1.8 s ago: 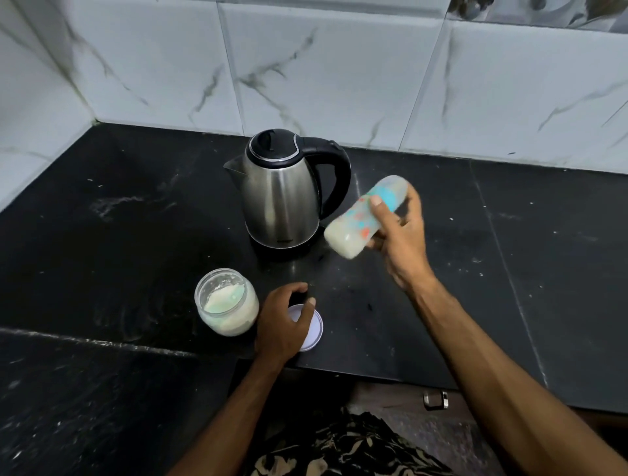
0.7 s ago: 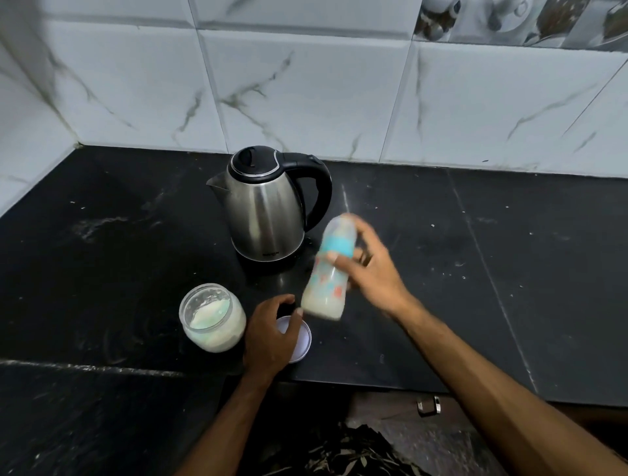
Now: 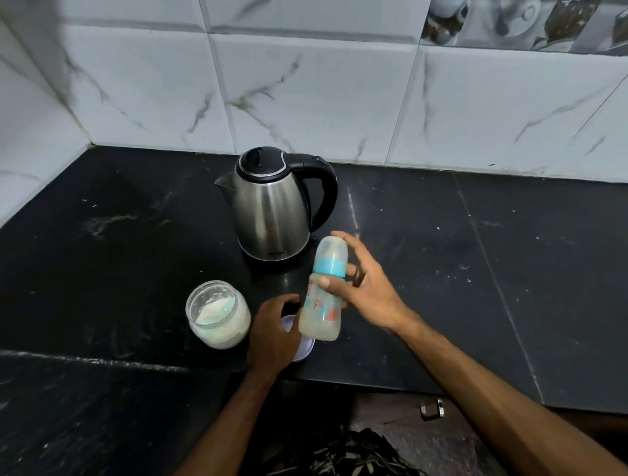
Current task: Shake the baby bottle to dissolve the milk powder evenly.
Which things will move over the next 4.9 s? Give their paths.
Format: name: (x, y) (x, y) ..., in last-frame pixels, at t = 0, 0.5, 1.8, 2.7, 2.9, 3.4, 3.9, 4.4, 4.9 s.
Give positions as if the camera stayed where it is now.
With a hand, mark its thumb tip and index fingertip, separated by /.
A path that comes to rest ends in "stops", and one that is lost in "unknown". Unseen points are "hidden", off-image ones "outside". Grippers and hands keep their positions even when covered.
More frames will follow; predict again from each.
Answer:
baby bottle with blue collar: (326, 289) (343, 261) (364, 244) (335, 270) (352, 254) (348, 255) (331, 283) (340, 267) (362, 240)
right hand: (319, 277)/(331, 236) (342, 247)/(361, 217) (368, 231)/(382, 219) (339, 253)/(355, 229) (354, 239)/(372, 219) (349, 242)/(367, 225) (329, 273)/(344, 234) (339, 260)/(354, 223) (363, 230)/(381, 209)

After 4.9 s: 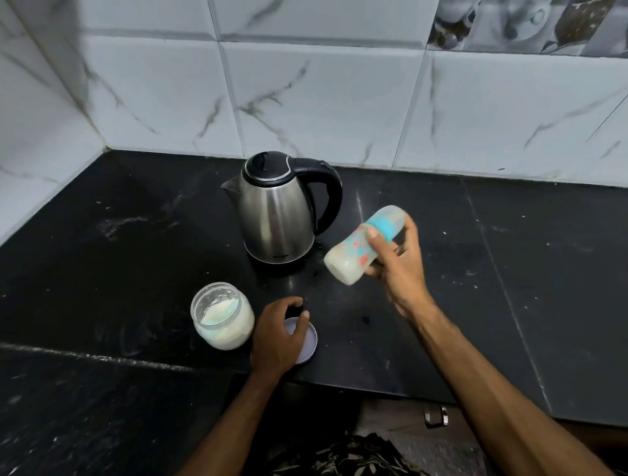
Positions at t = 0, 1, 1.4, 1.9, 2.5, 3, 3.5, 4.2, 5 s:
baby bottle with blue collar: (365, 244) (327, 292) (326, 287) (353, 250) (332, 282) (328, 294) (338, 276) (334, 286) (330, 289)
right hand: (366, 234)/(384, 214) (320, 288)/(334, 241) (320, 283)/(336, 237) (351, 237)/(373, 213) (328, 274)/(347, 236) (322, 290)/(341, 245) (333, 269)/(352, 228) (330, 279)/(347, 236) (325, 284)/(342, 240)

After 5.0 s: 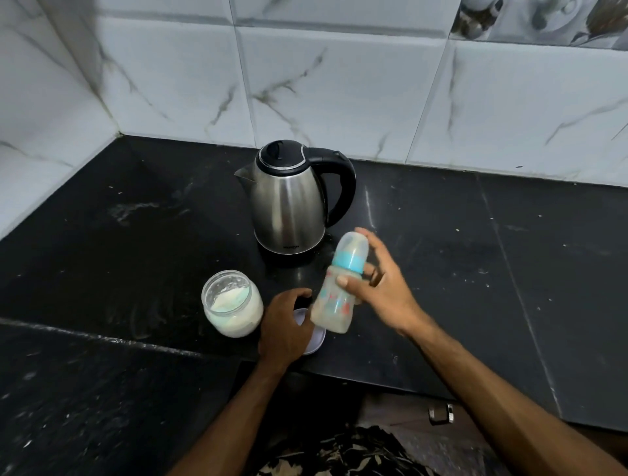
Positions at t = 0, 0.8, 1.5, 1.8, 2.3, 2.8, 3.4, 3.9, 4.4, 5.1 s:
baby bottle with blue collar: (341, 282) (342, 273) (365, 246) (372, 236) (359, 248) (330, 291) (374, 237) (354, 254) (333, 292) (362, 248)
right hand: (337, 276)/(355, 232) (342, 262)/(361, 225) (368, 235)/(384, 213) (374, 228)/(391, 205) (360, 237)/(380, 211) (322, 289)/(339, 241) (375, 227)/(394, 210) (358, 245)/(376, 219) (330, 287)/(344, 242) (366, 239)/(382, 218)

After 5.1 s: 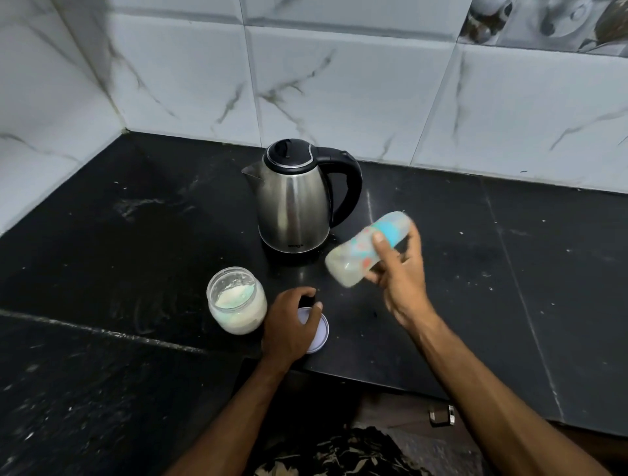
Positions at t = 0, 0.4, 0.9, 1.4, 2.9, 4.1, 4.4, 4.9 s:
baby bottle with blue collar: (368, 248) (358, 255) (338, 287) (361, 253) (381, 242) (387, 241) (361, 264) (382, 245)
right hand: (373, 238)/(389, 219) (362, 245)/(379, 219) (335, 278)/(351, 236) (359, 255)/(385, 207) (383, 236)/(397, 220) (392, 232)/(404, 218) (364, 254)/(385, 221) (384, 238)/(398, 221)

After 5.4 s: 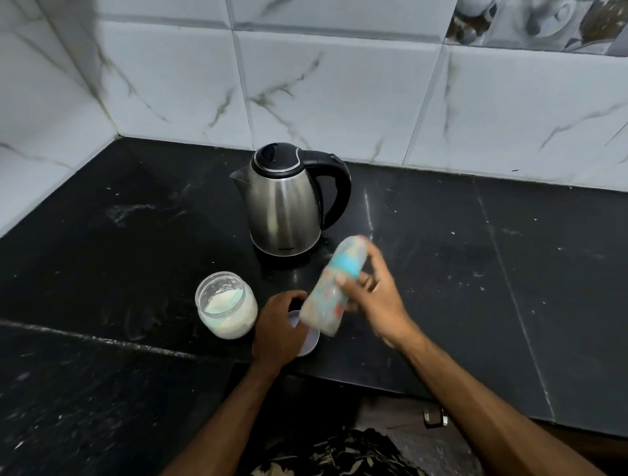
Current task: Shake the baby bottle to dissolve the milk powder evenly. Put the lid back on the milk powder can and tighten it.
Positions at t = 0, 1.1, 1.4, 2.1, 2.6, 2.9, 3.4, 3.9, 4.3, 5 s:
baby bottle with blue collar: (335, 286) (368, 245) (357, 254) (328, 275) (339, 251) (336, 235) (335, 247) stops
round lavender jar lid: (303, 335) (303, 335) (303, 335) (303, 335) (303, 335) (303, 335) (303, 335) (299, 332) (294, 316) (257, 283)
left hand: (311, 315)/(305, 299) (307, 307)/(305, 297) (308, 308)/(304, 298) (310, 311)/(303, 301) (308, 308)/(303, 298) (307, 306)/(304, 297) (306, 306)/(304, 297) (318, 337)/(291, 301) (312, 320)/(286, 301) (232, 344)/(233, 340)
right hand: (334, 274)/(354, 238) (371, 236)/(389, 220) (362, 244)/(379, 222) (328, 269)/(344, 231) (334, 255)/(360, 210) (322, 247)/(344, 191) (325, 261)/(339, 210) (342, 290)/(352, 267) (321, 328)/(313, 293) (262, 309)/(240, 260)

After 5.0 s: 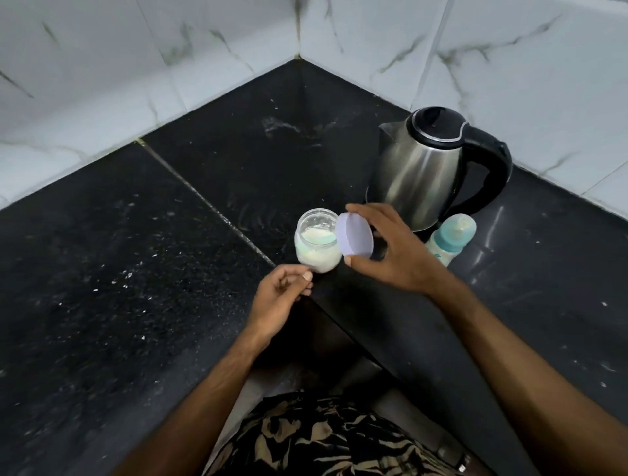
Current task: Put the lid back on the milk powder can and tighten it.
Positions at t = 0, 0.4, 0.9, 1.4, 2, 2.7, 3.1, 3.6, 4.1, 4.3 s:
round lavender jar lid: (354, 236) (321, 226) stops
left hand: (308, 274)/(310, 271) (325, 261)/(298, 217) (331, 260)/(309, 213) stops
right hand: (347, 260)/(350, 208) (320, 246)/(302, 201) (310, 250)/(307, 202) (305, 247)/(314, 201) (296, 247)/(317, 201) (316, 225)/(327, 186) (307, 231)/(322, 193) (310, 246)/(303, 194) (317, 255)/(304, 199) (306, 250)/(314, 193)

